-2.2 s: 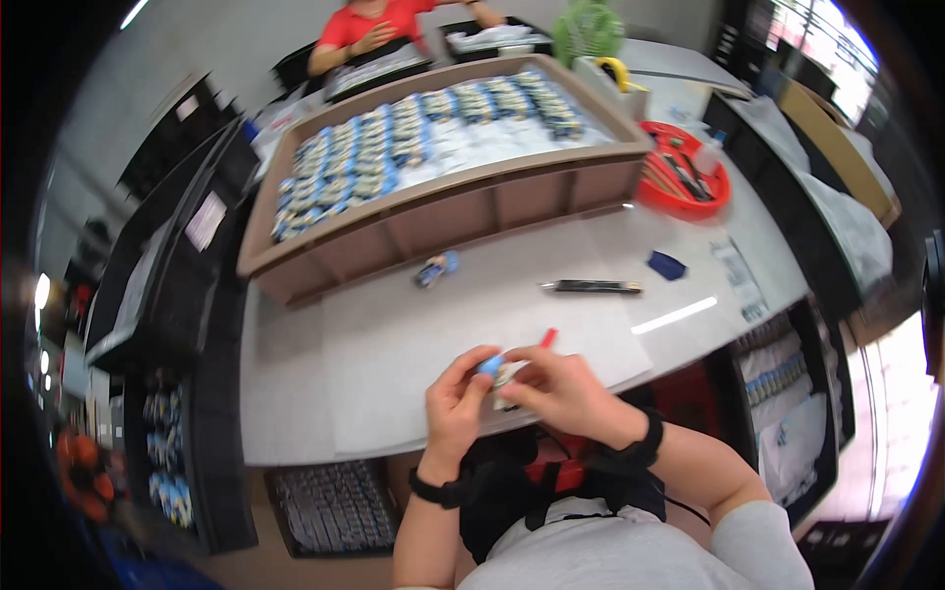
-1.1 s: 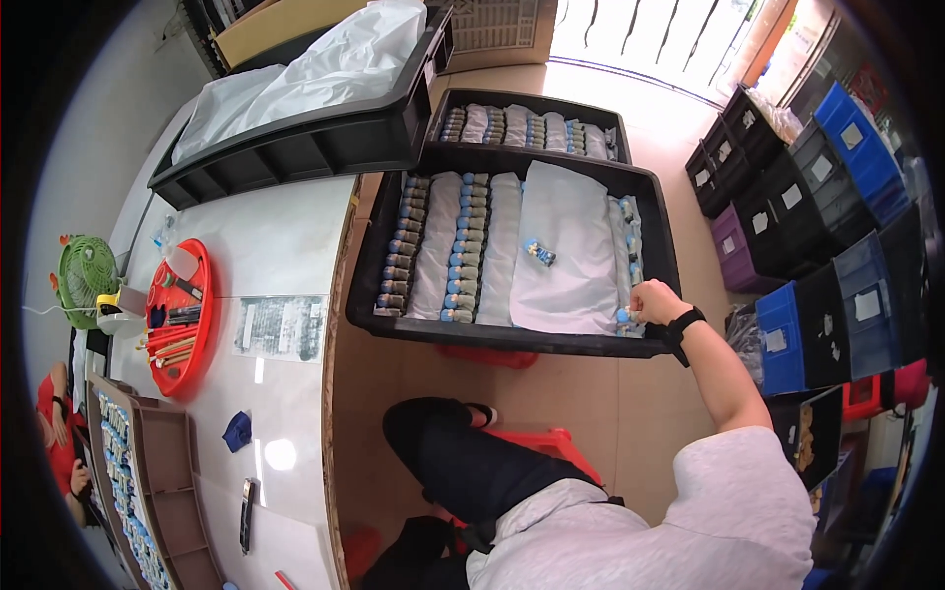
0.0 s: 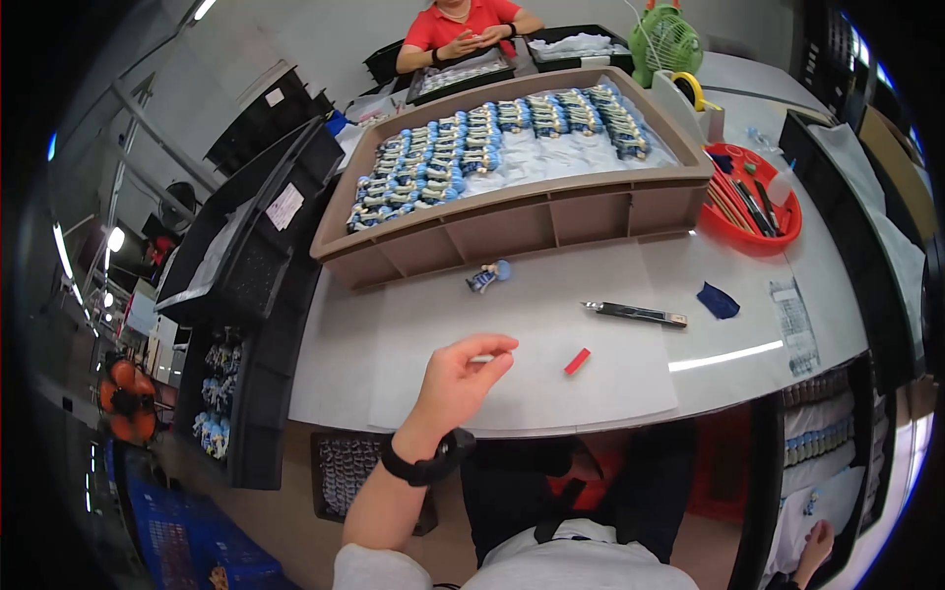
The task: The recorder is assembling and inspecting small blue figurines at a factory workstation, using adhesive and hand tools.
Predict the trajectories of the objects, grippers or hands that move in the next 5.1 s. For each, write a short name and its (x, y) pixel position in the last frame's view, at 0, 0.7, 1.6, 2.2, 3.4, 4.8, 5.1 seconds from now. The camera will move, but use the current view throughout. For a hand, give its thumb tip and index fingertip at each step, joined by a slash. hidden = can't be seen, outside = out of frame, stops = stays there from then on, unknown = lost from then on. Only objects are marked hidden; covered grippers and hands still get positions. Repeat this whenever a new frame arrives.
blue-haired figurine: (489, 276) (512, 335) (505, 377) (507, 379) (508, 381) (820, 495) (763, 584)
left hand: (507, 361)/(513, 345) (528, 353)/(524, 316) (493, 370)/(500, 347) (493, 368)/(504, 344) (499, 381)/(506, 349) (478, 380)/(484, 357) (486, 377)/(493, 355)
right hand: (816, 520)/(817, 519) (555, 398)/(557, 372) (526, 414)/(531, 368) (522, 414)/(539, 349) (533, 386)/(530, 367) (808, 500)/(827, 483) (766, 588)/(770, 580)

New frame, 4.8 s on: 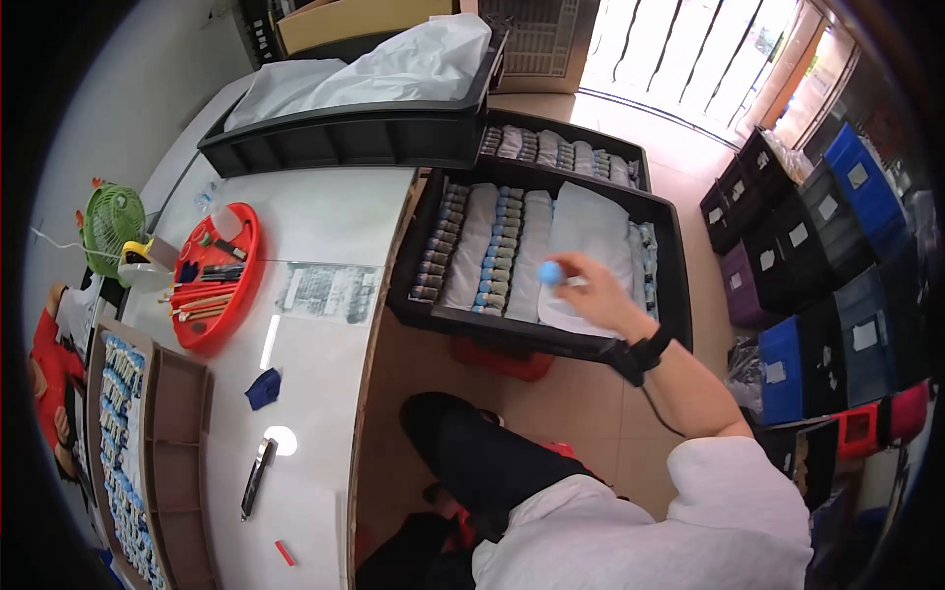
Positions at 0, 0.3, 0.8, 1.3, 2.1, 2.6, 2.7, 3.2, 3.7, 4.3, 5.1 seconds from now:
blue-haired figurine: (558, 276) (652, 319) (648, 325) hidden hidden hidden hidden hidden hidden hidden hidden
bunch of blue-haired figurines: (132, 503) (132, 503) (132, 503) (132, 503) (132, 503) (132, 503) (132, 503) (138, 498) (103, 505) outside outside
bunch of blue-haired figurines: (156, 565) (156, 565) (156, 565) (156, 565) (156, 565) (156, 565) (156, 565) (156, 565) (156, 565) (156, 565) (174, 554)
left hand: outside outside outside outside/(293, 585) outside (155, 530)/(127, 486) (161, 528)/(130, 474) (158, 522)/(133, 471) (130, 525)/(96, 484) outside/(223, 547) (194, 575)/(159, 521)
right hand: (558, 291)/(549, 262) (659, 314)/(651, 309) (652, 325)/(647, 319) (601, 261)/(596, 258) (307, 432)/(294, 426) (318, 428)/(311, 422) (319, 431)/(314, 427) (314, 435)/(305, 431) (326, 429)/(324, 426) (320, 415)/(316, 413) (324, 412)/(320, 410)

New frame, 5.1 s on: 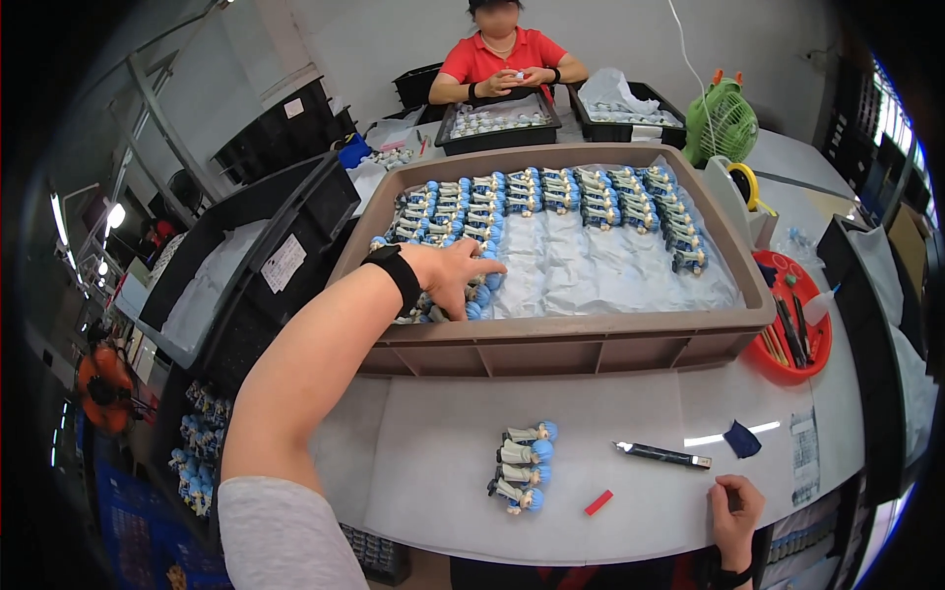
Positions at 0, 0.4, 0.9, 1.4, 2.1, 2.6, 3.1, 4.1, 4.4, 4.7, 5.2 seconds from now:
bunch of blue-haired figurines: (470, 295) (469, 296) (477, 290) (474, 349) (472, 461) stops
bunch of blue-haired figurines: hidden hidden hidden hidden hidden (427, 292) (434, 292) (525, 421) (524, 441) (500, 456) (500, 456)
left hand: (453, 326)/(502, 271) (463, 326)/(499, 270) (467, 323)/(501, 267) (449, 411)/(512, 320) (476, 359)/(492, 297) (407, 318)/(456, 276) (414, 318)/(450, 288) (473, 459)/(526, 427) (505, 488)/(543, 443) (528, 469)/(564, 394) (469, 261)/(488, 216)

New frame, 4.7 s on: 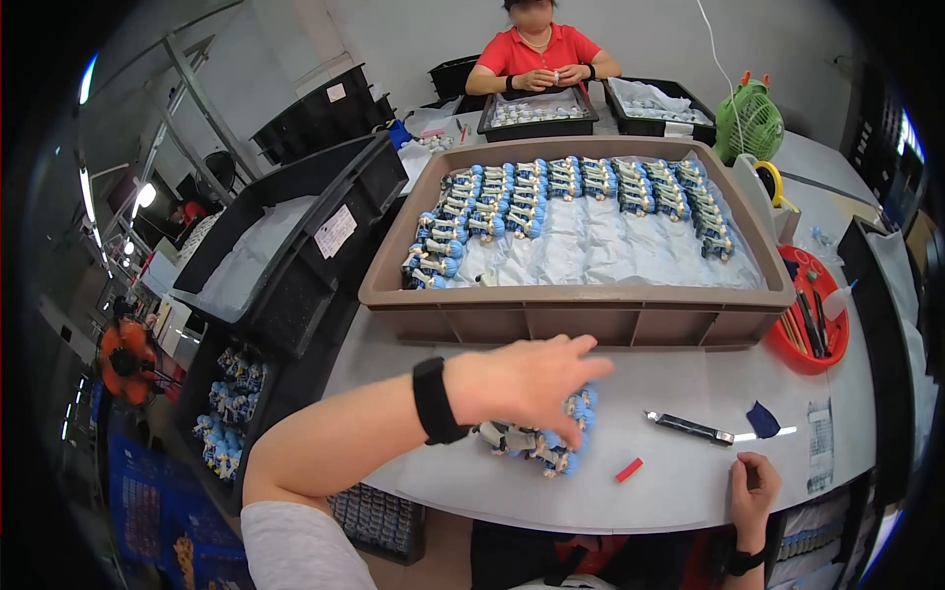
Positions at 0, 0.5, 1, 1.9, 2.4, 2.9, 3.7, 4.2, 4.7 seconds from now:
bunch of blue-haired figurines: (527, 211) (528, 218) (527, 219) (605, 353) (583, 438) (583, 448) stops
left hand: (568, 429)/(604, 360) (515, 240)/(533, 199) (508, 240)/(540, 200) (577, 370)/(631, 308) (603, 423)/(640, 380) (470, 288)/(491, 273) (456, 245)/(493, 194) (469, 244)/(514, 220) (471, 246)/(505, 226)

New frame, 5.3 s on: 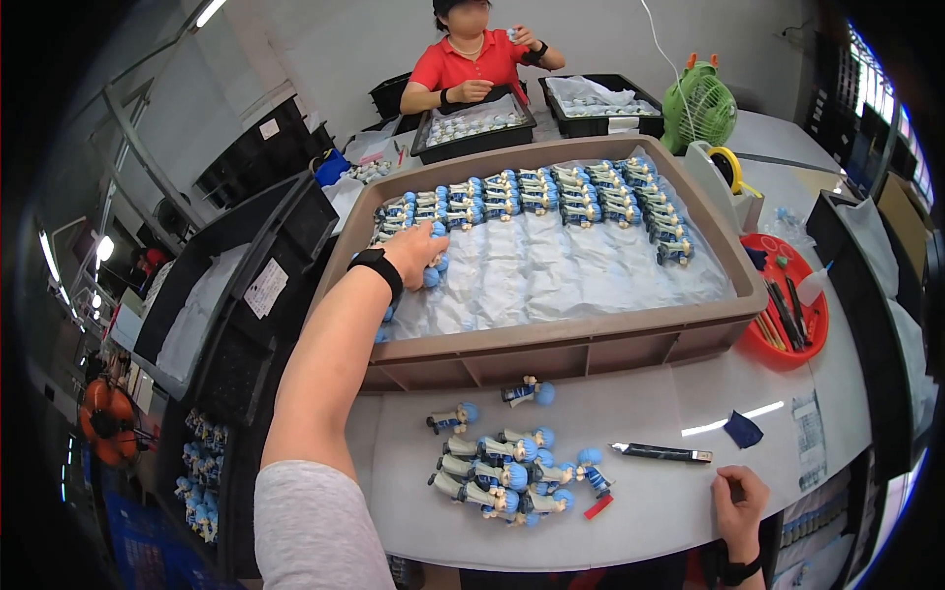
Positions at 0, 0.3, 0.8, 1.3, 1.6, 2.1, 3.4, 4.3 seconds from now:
bunch of blue-haired figurines: (430, 257) (423, 234) (556, 488) (566, 424) (585, 435) (551, 413) stops
black utility knife: (663, 453) (663, 453) (663, 453) (657, 450) (684, 428) (697, 434) stops
small red and grey block: (598, 506) (598, 506) (598, 506) (598, 506) (598, 506) (599, 500) (674, 473) (674, 473)
blue-haired figurine: hidden hidden hidden hidden hidden (608, 440) (601, 546) (612, 543)
left hand: (411, 283)/(441, 251) (409, 262)/(431, 226) (531, 500)/(568, 473) (542, 442)/(561, 396) (566, 425)/(598, 403) (585, 435)/(617, 423) (584, 548)/(603, 520) (584, 535)/(600, 510)
right hand: (721, 480)/(723, 476) (717, 478)/(719, 473) (715, 472)/(718, 465) (691, 475)/(691, 454) (708, 455)/(707, 439) (607, 528)/(585, 512) (616, 561)/(604, 543) (603, 577)/(640, 530)

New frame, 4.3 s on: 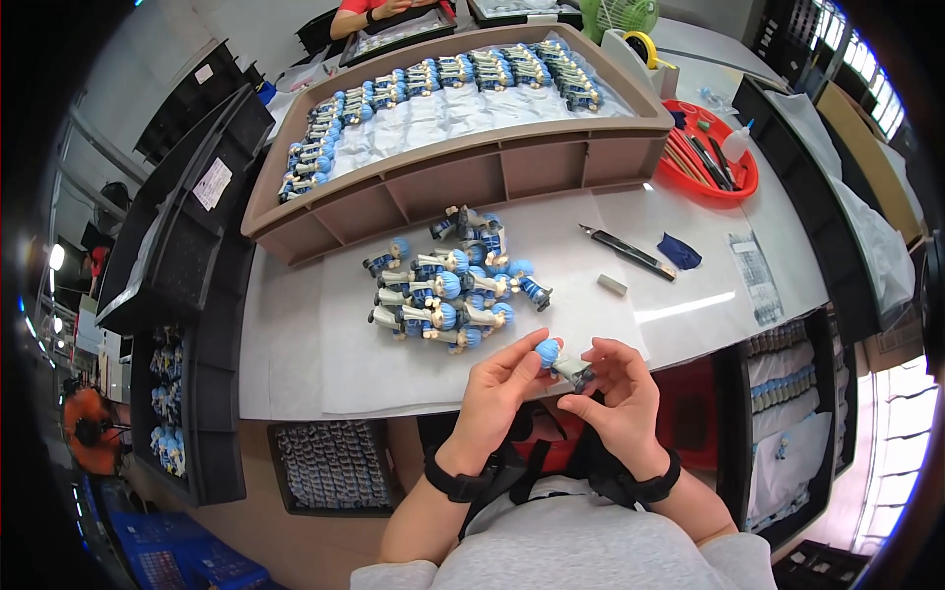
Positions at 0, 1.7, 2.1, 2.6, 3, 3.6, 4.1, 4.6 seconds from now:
blue-haired figurine: (565, 364) (776, 450) (746, 529) (745, 515) hidden hidden hidden hidden
blue-haired figurine: (530, 285) (530, 285) (530, 285) (530, 285) (530, 285) (534, 286) (550, 365) (553, 375)
left hand: (532, 352)/(545, 330) (650, 429)/(653, 424) (649, 425)/(654, 418) (632, 428)/(638, 417) (620, 419)/(621, 404) (532, 399)/(530, 386) (514, 358)/(531, 339) (528, 369)/(538, 345)
right hand: (563, 403)/(591, 344) (772, 458)/(784, 451) (747, 534)/(753, 525) (744, 523)/(749, 512) (796, 461)/(782, 470) (541, 315)/(538, 281) (576, 378)/(563, 357) (568, 404)/(576, 352)

